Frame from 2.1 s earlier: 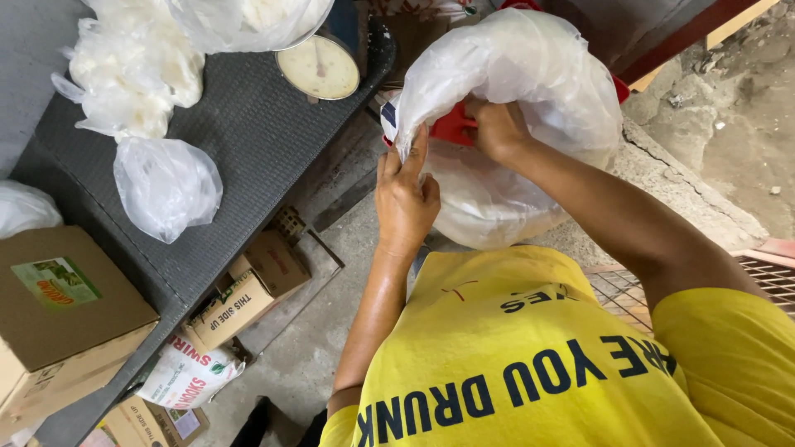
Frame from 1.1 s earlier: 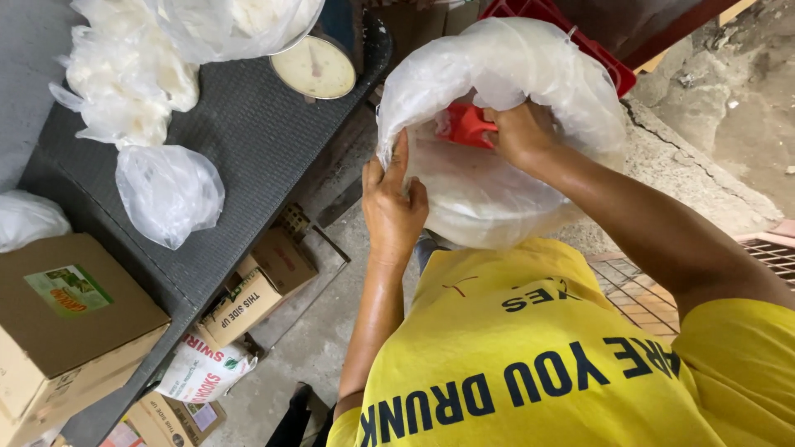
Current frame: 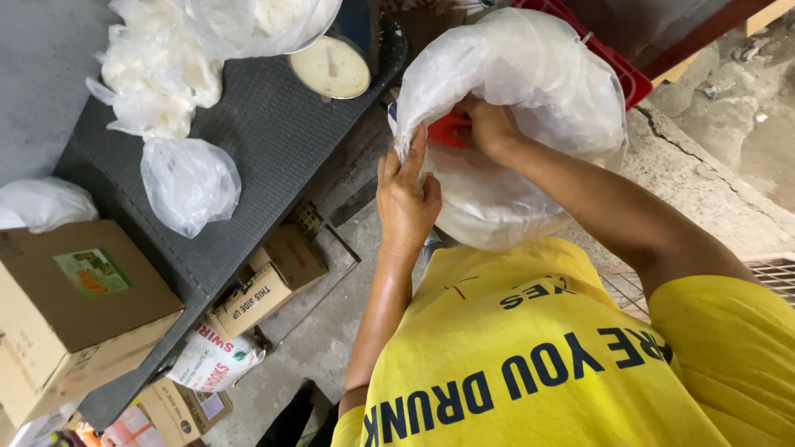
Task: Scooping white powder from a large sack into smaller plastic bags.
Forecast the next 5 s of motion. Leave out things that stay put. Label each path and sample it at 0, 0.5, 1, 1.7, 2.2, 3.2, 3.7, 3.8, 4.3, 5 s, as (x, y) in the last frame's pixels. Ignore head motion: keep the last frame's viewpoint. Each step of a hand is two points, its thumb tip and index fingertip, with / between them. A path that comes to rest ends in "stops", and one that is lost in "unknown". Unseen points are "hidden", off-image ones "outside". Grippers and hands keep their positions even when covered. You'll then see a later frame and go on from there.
red plastic scoop: (450, 129) (476, 148) (480, 149) (283, 5) outside outside (399, 31) (425, 39) (550, 80) (466, 141)
left hand: (420, 181)/(420, 124) (414, 179)/(405, 124) (412, 192)/(399, 153) (287, 102)/(232, 70) (291, 90)/(253, 64) (304, 89)/(247, 60) (333, 71)/(276, 31) (323, 54)/(281, 28) (226, 107)/(213, 94) (404, 164)/(421, 122)
right hand: (460, 99)/(447, 103) (503, 169)/(515, 152) (527, 177)/(546, 171) (316, 12)/(303, 4) (289, 6)/(290, 11) outside unknown

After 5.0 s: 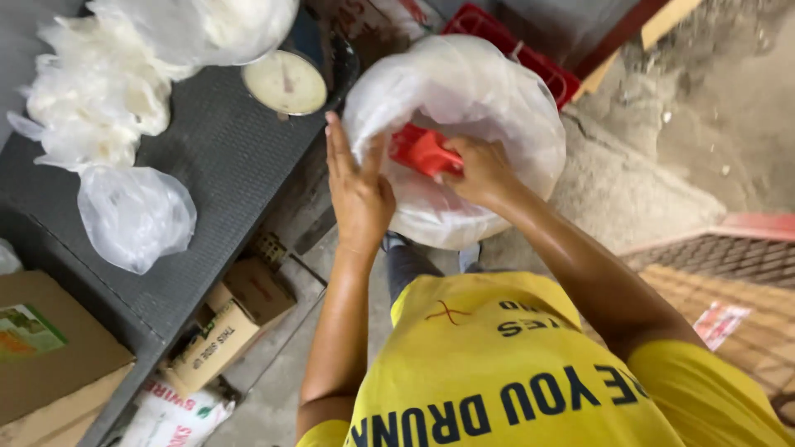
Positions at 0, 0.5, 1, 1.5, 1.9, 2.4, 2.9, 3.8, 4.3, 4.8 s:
red plastic scoop: (425, 151) (428, 149) (418, 156) (417, 154) (429, 155) (436, 152) (410, 152) (426, 153) (437, 155) (444, 150)
left hand: (369, 176)/(382, 134) (372, 184)/(378, 135) (371, 191)/(377, 137) (394, 192)/(404, 144) (404, 184)/(420, 139) (375, 185)/(387, 129) (379, 185)/(389, 132) (431, 185)/(450, 143) (377, 165)/(382, 114) (341, 168)/(330, 119)
right hand: (441, 180)/(449, 147) (439, 166)/(438, 139) (458, 158)/(443, 152) (441, 151)/(432, 142) (450, 156)/(447, 151) (461, 161)/(460, 152) (448, 149)/(430, 140) (431, 152)/(434, 145) (463, 170)/(473, 156) (482, 172)/(498, 163)

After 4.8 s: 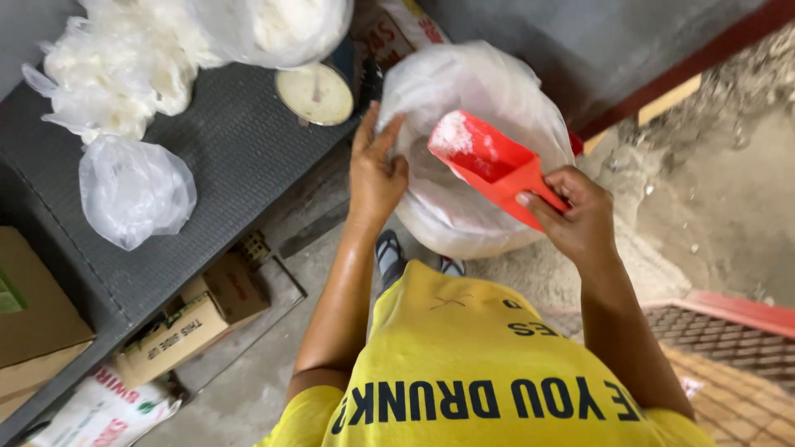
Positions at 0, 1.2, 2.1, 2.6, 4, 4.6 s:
red plastic scoop: (492, 166) (302, 7) (294, 16) outside (508, 173) (441, 175)
left hand: (393, 161)/(400, 114) (282, 84)/(238, 49) (266, 84)/(233, 54) (265, 81)/(232, 49) (376, 171)/(354, 127) (378, 186)/(395, 136)
right hand: (523, 194)/(538, 189) (321, 16)/outside (309, 5)/(314, 13) outside (538, 188)/(554, 177) (457, 210)/(444, 177)

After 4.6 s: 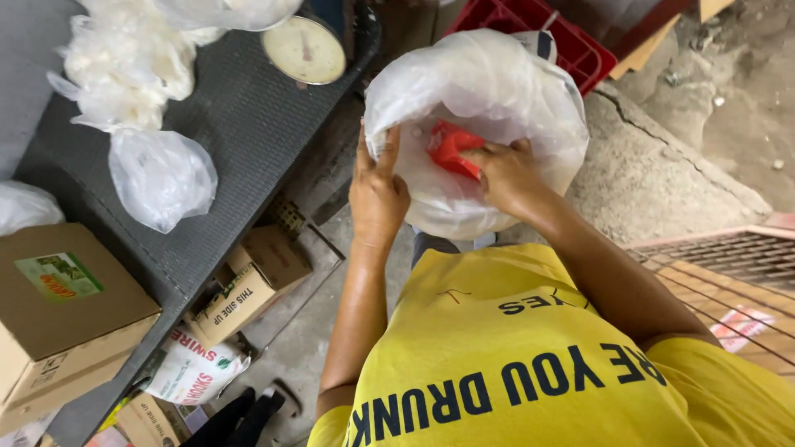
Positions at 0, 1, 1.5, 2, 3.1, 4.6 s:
left hand: (390, 180)/(395, 124) (409, 190)/(425, 131) (419, 192)/(436, 136) (421, 193)/(437, 140) (423, 190)/(434, 137) (427, 180)/(427, 134)
right hand: (481, 184)/(460, 151) (489, 171)/(491, 164) (490, 165)/(478, 151) (468, 166)/(462, 153) (468, 159)/(458, 149) (485, 153)/(483, 136)

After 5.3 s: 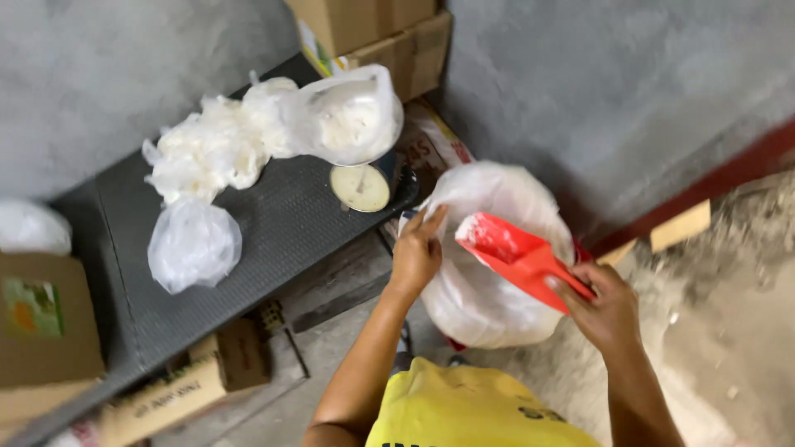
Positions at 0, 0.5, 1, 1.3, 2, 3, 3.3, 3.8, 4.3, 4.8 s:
red plastic scoop: (518, 258) (503, 193) (401, 120) (372, 122) (356, 119) (364, 137) (362, 140) (356, 143) (364, 145) (371, 146)
left hand: (430, 243)/(442, 206) (420, 233)/(415, 195) (356, 192)/(335, 157) (358, 189)/(338, 157) (359, 189)/(341, 159) (365, 162)/(372, 144) (365, 160)/(369, 137) (348, 167)/(351, 143) (358, 170)/(368, 158) (368, 164)/(377, 154)
right hand: (553, 283)/(568, 274) (533, 219)/(544, 209) (425, 131)/(426, 119) (391, 128)/(389, 129) (376, 123)/(373, 125) (390, 135)/(377, 131) (383, 140)/(369, 136) (384, 140)/(368, 136) (387, 141)/(372, 135) (395, 146)/(384, 140)

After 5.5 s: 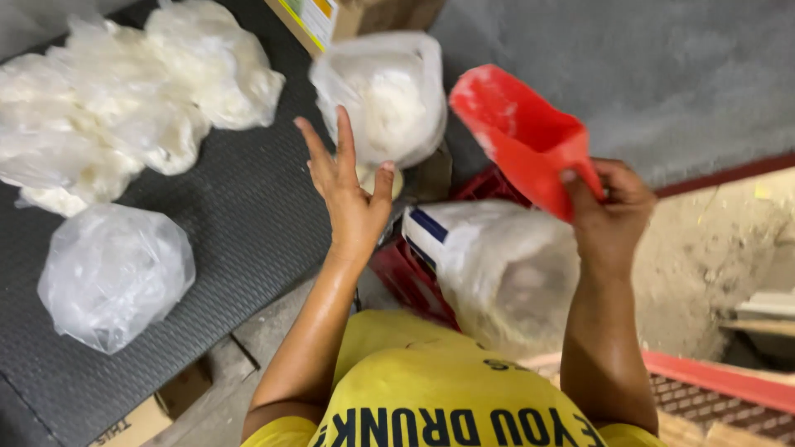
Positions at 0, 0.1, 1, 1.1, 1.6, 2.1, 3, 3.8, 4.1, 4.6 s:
red plastic scoop: (524, 140) (582, 184) (495, 283) (476, 274) (455, 261) (446, 259) (487, 287) (542, 305) (565, 282) (547, 159)
left hand: (391, 164)/(350, 114) (430, 185)/(391, 132) (455, 283)/(491, 243) (457, 284)/(494, 245) (462, 288)/(493, 255) (459, 290)/(489, 258) (441, 278)/(474, 247) (472, 281)/(493, 252) (469, 271)/(490, 244) (402, 165)/(395, 105)
right hand: (572, 171)/(578, 167) (620, 226)/(632, 220) (507, 307)/(514, 291) (488, 300)/(491, 281) (479, 285)/(469, 265) (468, 279)/(460, 263) (500, 315)/(506, 303) (568, 335)/(582, 328) (600, 312)/(611, 311) (591, 182)/(613, 176)

